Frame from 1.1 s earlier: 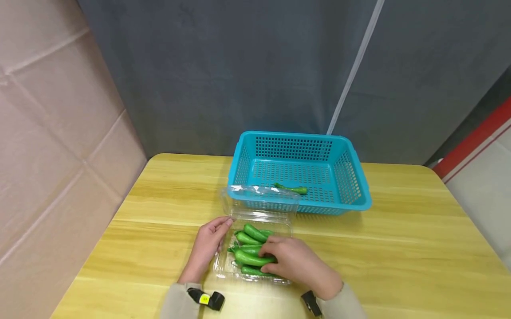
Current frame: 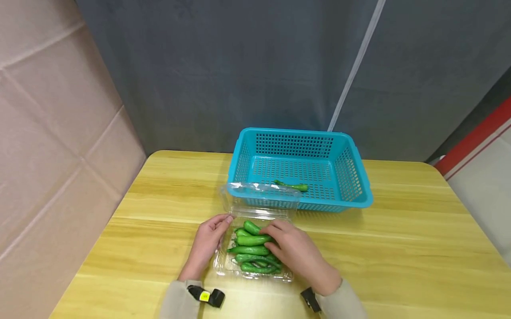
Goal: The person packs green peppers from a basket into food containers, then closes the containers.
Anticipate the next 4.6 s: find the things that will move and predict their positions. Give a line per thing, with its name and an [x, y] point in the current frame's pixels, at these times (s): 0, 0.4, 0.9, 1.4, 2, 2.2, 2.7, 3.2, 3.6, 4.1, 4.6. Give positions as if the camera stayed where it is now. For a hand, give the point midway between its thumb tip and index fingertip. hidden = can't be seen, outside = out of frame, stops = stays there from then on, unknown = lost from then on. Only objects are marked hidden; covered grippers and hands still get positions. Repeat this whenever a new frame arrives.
right hand: [261, 242] [256, 247] [254, 247] [257, 242] [269, 224] [277, 219] [305, 204] [310, 197] [308, 190] [304, 187] [304, 188]

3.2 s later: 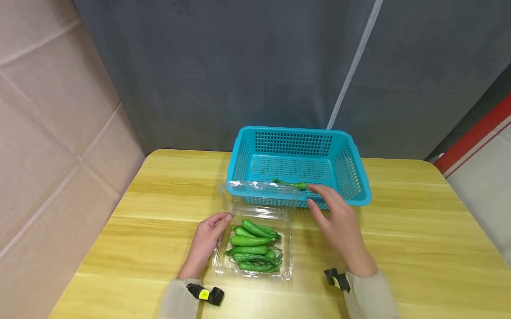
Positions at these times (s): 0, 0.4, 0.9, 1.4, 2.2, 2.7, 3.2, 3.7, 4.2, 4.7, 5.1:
slender green pepper: [292, 185] [292, 185] [292, 185] [292, 185] [292, 185] [292, 185] [289, 186] [288, 185] [295, 172] [301, 166] [301, 165]
right hand: [309, 196] [307, 189] [302, 185] [303, 186] [304, 184] [293, 184] [300, 186] [301, 183] [301, 175] [306, 171] [305, 170]

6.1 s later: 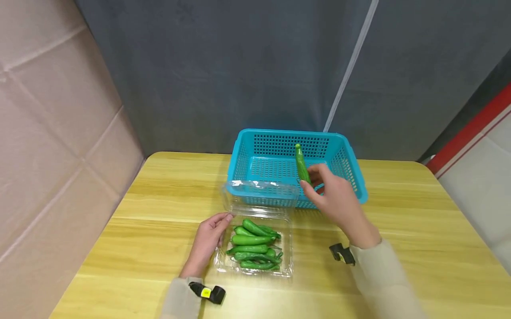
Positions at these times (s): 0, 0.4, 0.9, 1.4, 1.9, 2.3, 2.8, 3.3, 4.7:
slender green pepper: [303, 169] [309, 182] [293, 201] [278, 222] [265, 242] [266, 249] [272, 246] stops
left hand: [231, 218] [231, 217] [231, 218] [231, 218] [231, 217] [230, 217] [227, 213] [226, 213] [221, 212]
right hand: [304, 179] [309, 194] [294, 214] [280, 233] [268, 252] [268, 256] [279, 230] [296, 198] [286, 227]

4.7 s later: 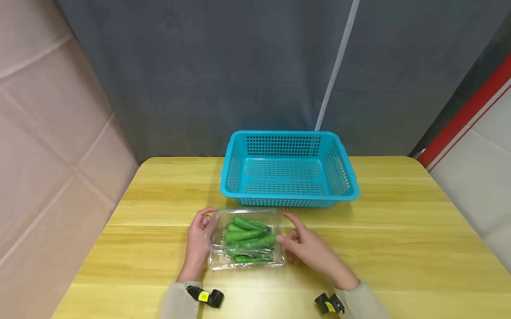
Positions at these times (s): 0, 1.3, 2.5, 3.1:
clear plastic clamshell container: [247, 239] [257, 237] stops
left hand: [216, 214] [219, 261] [219, 259] [221, 265]
right hand: [281, 226] [289, 225] [294, 273] [295, 271]

